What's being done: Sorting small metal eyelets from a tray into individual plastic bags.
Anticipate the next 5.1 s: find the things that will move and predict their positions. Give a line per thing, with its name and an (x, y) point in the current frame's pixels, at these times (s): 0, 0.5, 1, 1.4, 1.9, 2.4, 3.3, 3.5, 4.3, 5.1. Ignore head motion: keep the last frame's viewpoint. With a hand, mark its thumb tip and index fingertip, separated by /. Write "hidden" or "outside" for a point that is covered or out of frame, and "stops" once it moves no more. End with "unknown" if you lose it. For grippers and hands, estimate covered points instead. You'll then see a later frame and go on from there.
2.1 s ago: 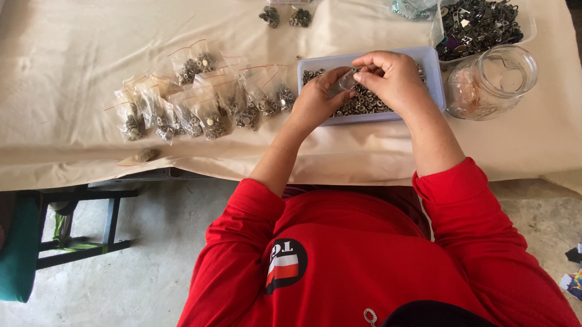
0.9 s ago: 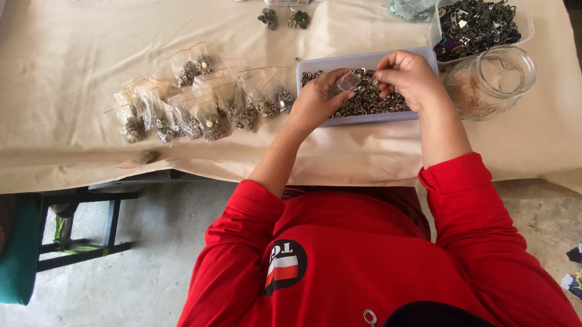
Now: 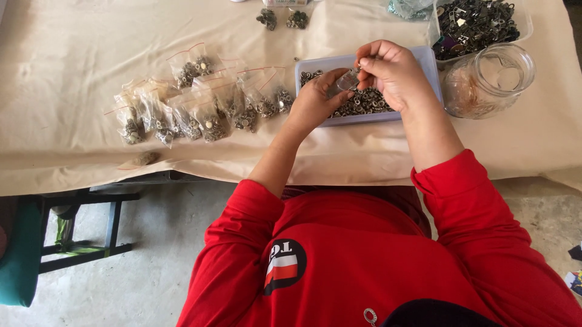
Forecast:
handful of metal eyelets: hidden hidden hidden hidden hidden (366, 78) (373, 62) (367, 66) (360, 70) (360, 68)
right hand: (361, 62)/(359, 56) (357, 64)/(356, 61) (369, 73)/(347, 73) (364, 69)/(349, 65) (372, 99)/(371, 88) (367, 87)/(362, 80) (369, 68)/(362, 59) (361, 72)/(351, 66) (363, 67)/(358, 61) (361, 66)/(356, 60)

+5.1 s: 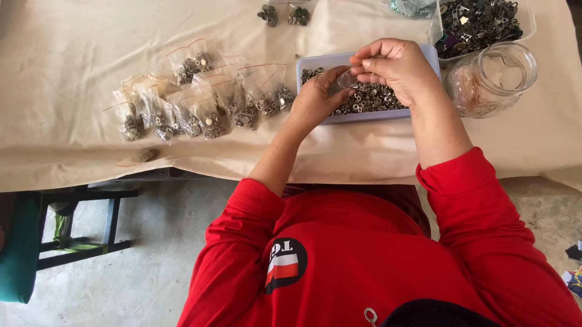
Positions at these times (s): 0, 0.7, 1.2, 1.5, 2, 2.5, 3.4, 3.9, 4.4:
right hand: (363, 64)/(358, 58) (360, 73)/(349, 55) (361, 60)/(351, 49) (364, 67)/(347, 53) (362, 70)/(339, 58) (360, 63)/(356, 48) (367, 72)/(354, 53) (374, 69)/(352, 49) (370, 79)/(361, 73)

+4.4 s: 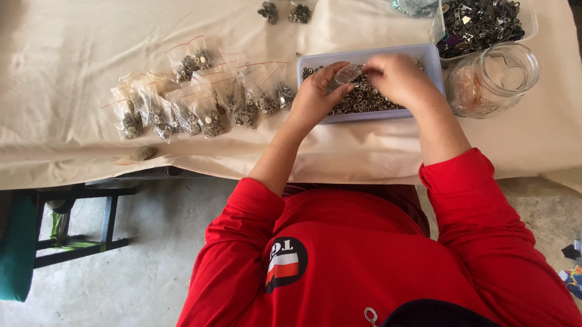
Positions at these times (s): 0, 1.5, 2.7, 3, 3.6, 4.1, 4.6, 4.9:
handful of metal eyelets: hidden (376, 74) (358, 67) (371, 64) (361, 64) (369, 55) (363, 63) (390, 53)
right hand: (371, 77)/(362, 72) (368, 61)/(363, 61) (359, 66)/(346, 61) (369, 55)/(363, 45) (362, 67)/(351, 58) (367, 61)/(359, 51) (361, 63)/(352, 57) (394, 34)/(389, 29)

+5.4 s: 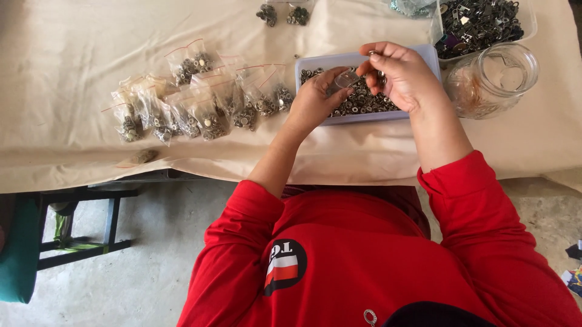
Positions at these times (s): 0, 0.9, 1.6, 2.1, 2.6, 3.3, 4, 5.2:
handful of metal eyelets: (376, 65) (355, 69) (370, 64) (377, 58) (358, 67) hidden hidden hidden
right hand: (371, 59)/(362, 53) (351, 70)/(341, 67) (367, 51)/(364, 49) (376, 51)/(374, 36) (354, 73)/(342, 65) (341, 70)/(340, 56) (352, 60)/(343, 49) (373, 68)/(370, 62)

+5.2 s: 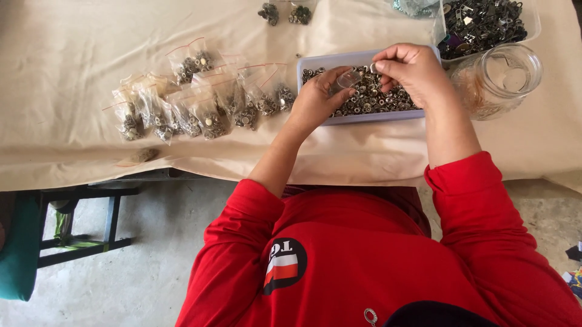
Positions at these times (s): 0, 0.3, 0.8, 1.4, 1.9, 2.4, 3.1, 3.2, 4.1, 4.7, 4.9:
small clear zip bag: (345, 82) (346, 82) (345, 80) (344, 81) (344, 81) (344, 81) (312, 71) (276, 50) (252, 47) stops
handful of metal eyelets: (375, 68) (366, 67) (362, 69) (363, 68) (360, 71) (356, 70) hidden hidden hidden hidden hidden
left hand: (351, 91)/(351, 69) (353, 91)/(349, 68) (352, 91)/(349, 68) (351, 91)/(348, 69) (351, 92)/(348, 69) (351, 90)/(348, 69) (318, 62)/(321, 45) (276, 40)/(289, 35) (250, 36)/(247, 21) (243, 29)/(245, 29) (246, 26)/(253, 24)
right hand: (376, 68)/(373, 62) (366, 68)/(366, 63) (363, 67)/(363, 63) (362, 62)/(362, 61) (363, 63)/(359, 59) (366, 70)/(352, 62) (385, 87)/(378, 78) (399, 95)/(392, 86) (416, 137)/(408, 129) (414, 145)/(405, 138) (415, 149)/(406, 142)

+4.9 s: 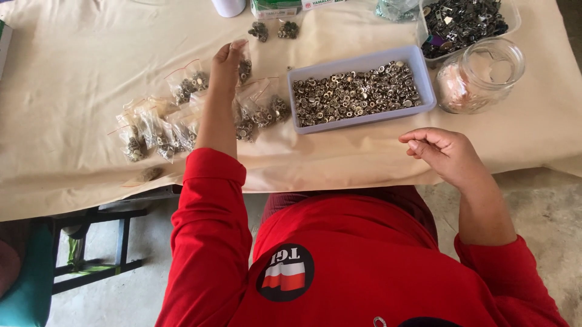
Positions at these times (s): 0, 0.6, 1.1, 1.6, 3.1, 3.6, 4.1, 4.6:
small clear zip bag: hidden hidden hidden hidden (355, 102) (357, 116) (346, 151) (332, 82)
left hand: (239, 43)/(246, 40) (240, 45)/(242, 44) (235, 58)/(219, 31) (295, 109)/(287, 80) (357, 108)/(354, 104) (349, 114)/(361, 125) (350, 164)/(361, 141) (344, 95)/(339, 69)
right hand: (412, 145)/(403, 139) (413, 157)/(404, 151) (508, 65)/(497, 59) (466, 64)/(477, 87) (369, 104)/(368, 100) (363, 124)/(356, 120) (352, 158)/(364, 164) (370, 99)/(370, 74)

